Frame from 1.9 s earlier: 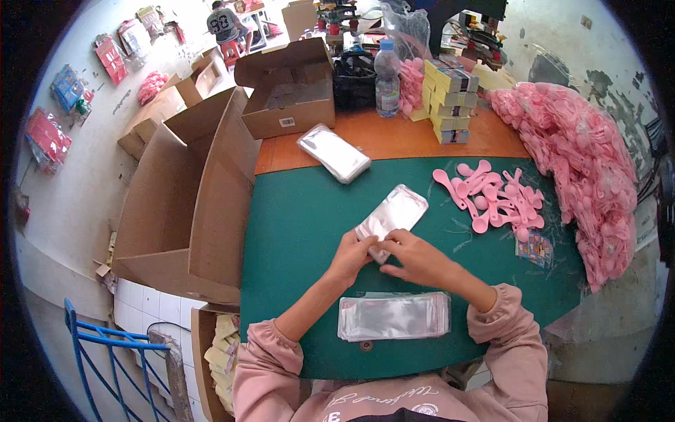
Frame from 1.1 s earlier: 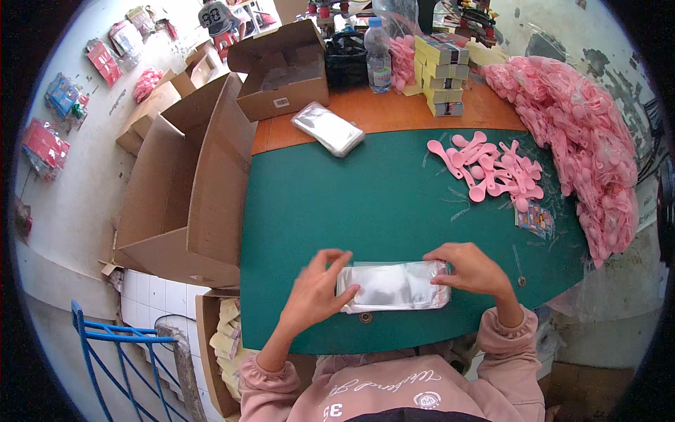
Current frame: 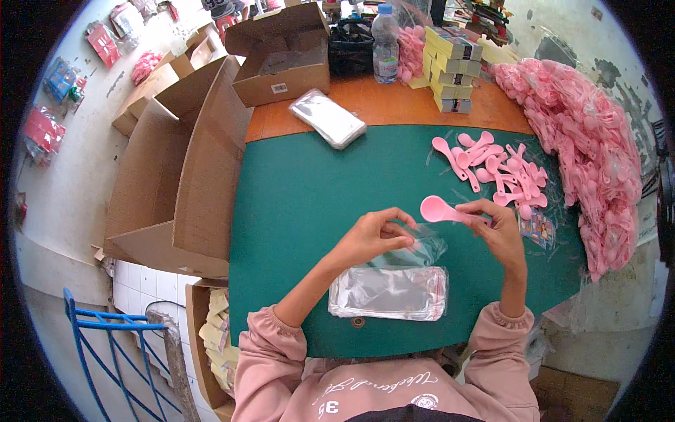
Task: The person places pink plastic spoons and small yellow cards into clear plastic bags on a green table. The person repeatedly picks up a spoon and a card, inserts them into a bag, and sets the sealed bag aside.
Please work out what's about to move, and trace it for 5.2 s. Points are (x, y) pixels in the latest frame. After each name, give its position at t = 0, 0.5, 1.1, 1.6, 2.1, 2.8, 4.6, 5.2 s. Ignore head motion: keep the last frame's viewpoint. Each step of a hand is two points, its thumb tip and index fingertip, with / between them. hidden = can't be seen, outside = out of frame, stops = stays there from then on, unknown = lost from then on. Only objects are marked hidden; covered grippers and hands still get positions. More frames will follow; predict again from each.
clear plastic bag: (409, 247) (391, 239) (397, 235) (394, 231) (384, 201) (386, 199) (399, 225) (398, 217)
pink plastic spoon: (451, 213) (431, 218) (414, 235) (388, 234) (380, 218) (379, 217) (384, 239) (381, 232)
printed card with yellow back: hidden hidden hidden hidden (537, 224) (539, 224) (423, 221) (413, 210)
left hand: (411, 240)/(411, 229) (401, 228)/(399, 209) (412, 221)/(415, 204) (410, 205)/(417, 212) (382, 173)/(397, 186) (384, 174)/(399, 184) (413, 208)/(412, 209) (409, 202)/(409, 201)
right hand: (465, 218)/(459, 210) (452, 216)/(446, 211) (446, 207)/(448, 194) (433, 226)/(423, 216) (551, 209)/(559, 209) (557, 224)/(559, 218) (450, 215)/(446, 208) (457, 188)/(451, 178)

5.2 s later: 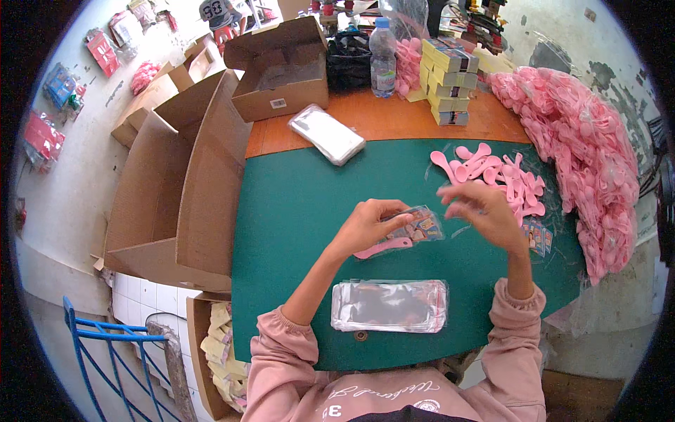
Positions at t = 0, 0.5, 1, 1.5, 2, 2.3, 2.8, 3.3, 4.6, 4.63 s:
clear plastic bag: (399, 232) (405, 239) (418, 209) (385, 212) (397, 200) (396, 198) (389, 203) (399, 209) stops
pink plastic spoon: (382, 248) (398, 253) (413, 217) hidden hidden hidden hidden hidden hidden hidden
printed card with yellow back: (413, 225) (405, 234) (409, 204) (383, 195) (396, 182) (397, 184) (390, 192) (400, 193) (398, 201) (399, 201)
left hand: (409, 217)/(410, 216) (398, 240)/(392, 214) (379, 215)/(374, 196) (380, 230)/(367, 203) (385, 235)/(378, 211) (380, 226)/(382, 210) (380, 228)/(377, 207) (385, 231)/(379, 211) (383, 235)/(382, 230) (384, 236)/(382, 230)
right hand: (457, 203)/(451, 193) (428, 231)/(428, 220) (430, 209)/(437, 206) (397, 222)/(391, 208) (408, 214)/(402, 197) (391, 240)/(393, 230) (404, 253)/(409, 246) (430, 231)/(430, 211) (416, 233)/(418, 231) (416, 232)/(418, 231)

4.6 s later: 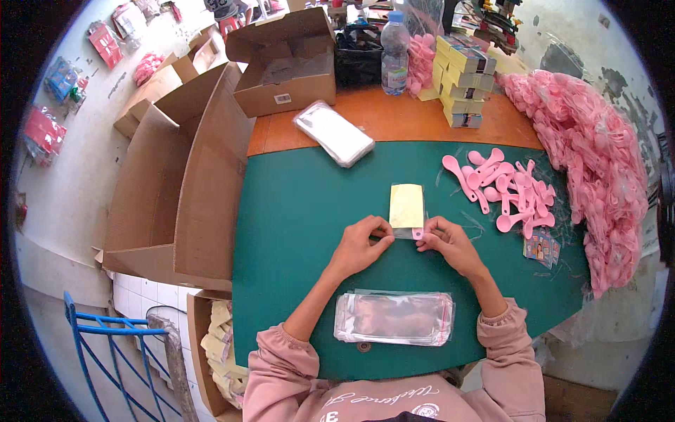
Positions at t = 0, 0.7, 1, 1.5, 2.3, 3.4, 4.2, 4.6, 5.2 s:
clear plastic bag: (407, 211) (401, 206) (400, 207) (310, 198) stops
printed card with yellow back: (407, 206) (401, 201) (400, 202) (312, 194) stops
pink plastic spoon: (458, 175) (458, 175) (458, 175) (458, 175) (442, 191) (427, 217) (362, 253) (364, 254) (370, 260)
printed card with yellow back: hidden hidden hidden hidden hidden hidden hidden (541, 242) (547, 228)
left hand: (390, 239)/(388, 233) (389, 231)/(391, 217) (385, 230)/(386, 209) (410, 295)/(409, 277) (411, 286)/(416, 280) (392, 223)/(389, 214) (395, 209)/(408, 215) (393, 208)/(406, 217) (401, 216)/(413, 226)
right hand: (423, 237)/(425, 236) (419, 227)/(417, 214) (416, 230)/(413, 212) (473, 194)/(480, 186) (469, 203)/(471, 190) (459, 191)/(468, 180) (529, 222)/(528, 210) (550, 246)/(558, 245) (558, 225)/(562, 221)

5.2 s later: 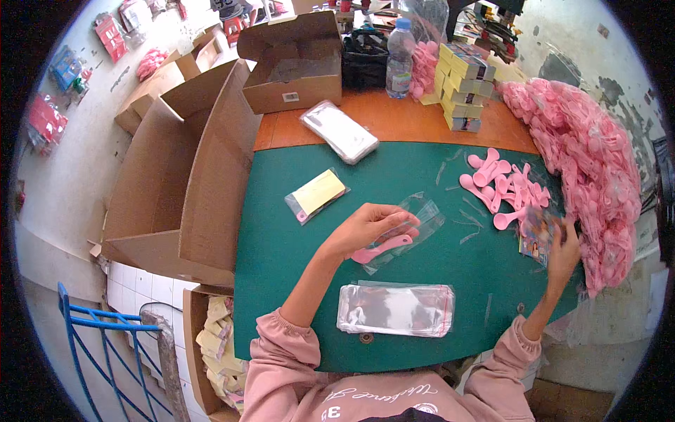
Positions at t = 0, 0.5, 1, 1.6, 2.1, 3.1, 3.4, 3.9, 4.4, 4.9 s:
clear plastic bag: (399, 232) (399, 239) (403, 249) (403, 239) (400, 250) (405, 204) (406, 201) (405, 205) (409, 208) (413, 203)
pink plastic spoon: (380, 249) (384, 253) (386, 261) (382, 258) (385, 262) hidden hidden hidden hidden hidden
printed card with yellow back: (542, 228) (443, 227) (427, 241) (411, 233) (412, 239) (404, 185) (405, 188) (405, 194) (410, 194) (412, 193)
left hand: (404, 213)/(415, 223) (410, 224)/(415, 232) (415, 232)/(419, 235) (408, 228)/(410, 233) (416, 237)/(419, 219) (389, 220)/(379, 206) (391, 230)/(385, 210) (393, 229)/(387, 206) (391, 227)/(396, 219) (391, 226)/(395, 217)
right hand: (553, 225)/(556, 221) (464, 217)/(465, 213) (447, 233)/(445, 224) (536, 177)/(537, 169) (423, 242)/(423, 231) (416, 232)/(413, 209) (405, 244)/(404, 231) (397, 249)/(399, 243) (505, 187)/(509, 179) (426, 228)/(430, 220)

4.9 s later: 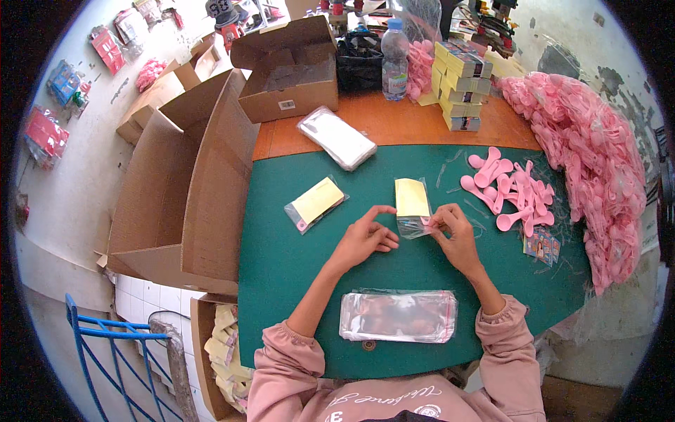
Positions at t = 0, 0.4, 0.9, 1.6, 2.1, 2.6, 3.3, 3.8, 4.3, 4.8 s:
clear plastic bag: (413, 208) (405, 208) (404, 211) (305, 198) (298, 208) stops
printed card with yellow back: (411, 197) (406, 203) (403, 207) (305, 192) (298, 204) stops
clear plastic bag: hidden hidden hidden hidden hidden (398, 297) (399, 251) (406, 252) (409, 252) (404, 227)
pink plastic spoon: (477, 192) (477, 192) (477, 192) (477, 192) (487, 199) (449, 265) (446, 226) (439, 230) (434, 240) (389, 246)
left hand: (392, 231)/(396, 222) (393, 233)/(389, 229) (391, 229)/(386, 225) (338, 224)/(335, 203) (412, 293)/(413, 283) (411, 287)/(409, 282) (411, 241)/(410, 228) (413, 243)/(416, 234) (419, 242)/(429, 242) (399, 207)/(412, 208)
right hand: (427, 232)/(431, 224) (424, 232)/(427, 225) (424, 227)/(426, 226) (492, 205)/(494, 199) (503, 186)/(506, 182) (453, 242)/(457, 236) (476, 210)/(485, 202) (467, 211)/(477, 202) (458, 219)/(470, 209) (488, 234)/(465, 215)

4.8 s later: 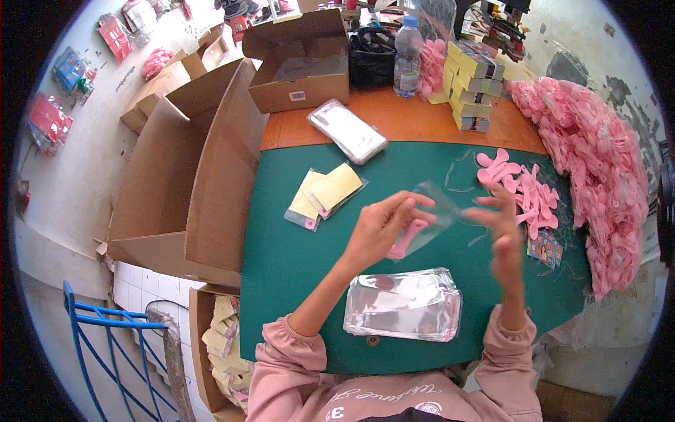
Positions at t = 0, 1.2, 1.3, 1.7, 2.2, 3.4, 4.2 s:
clear plastic bag: (419, 222) (418, 233) (416, 236) (413, 242) (413, 248) (415, 252) (412, 195)
pink plastic spoon: (406, 239) (403, 248) (401, 247) (400, 248) (396, 256) (405, 259) hidden
printed card with yellow back: hidden (472, 208) (459, 221) (458, 225) (447, 234) (437, 240) (408, 175)
left hand: (415, 201)/(428, 204) (419, 215)/(429, 221) (419, 214)/(425, 220) (419, 217)/(424, 218) (424, 225)/(424, 229) (417, 236)/(414, 214) (401, 214)/(393, 198)
right hand: (502, 233)/(479, 214) (504, 209)/(502, 202) (491, 211)/(487, 204) (487, 221)/(483, 210) (464, 223)/(464, 216) (432, 247)/(435, 235) (424, 237)/(420, 214)

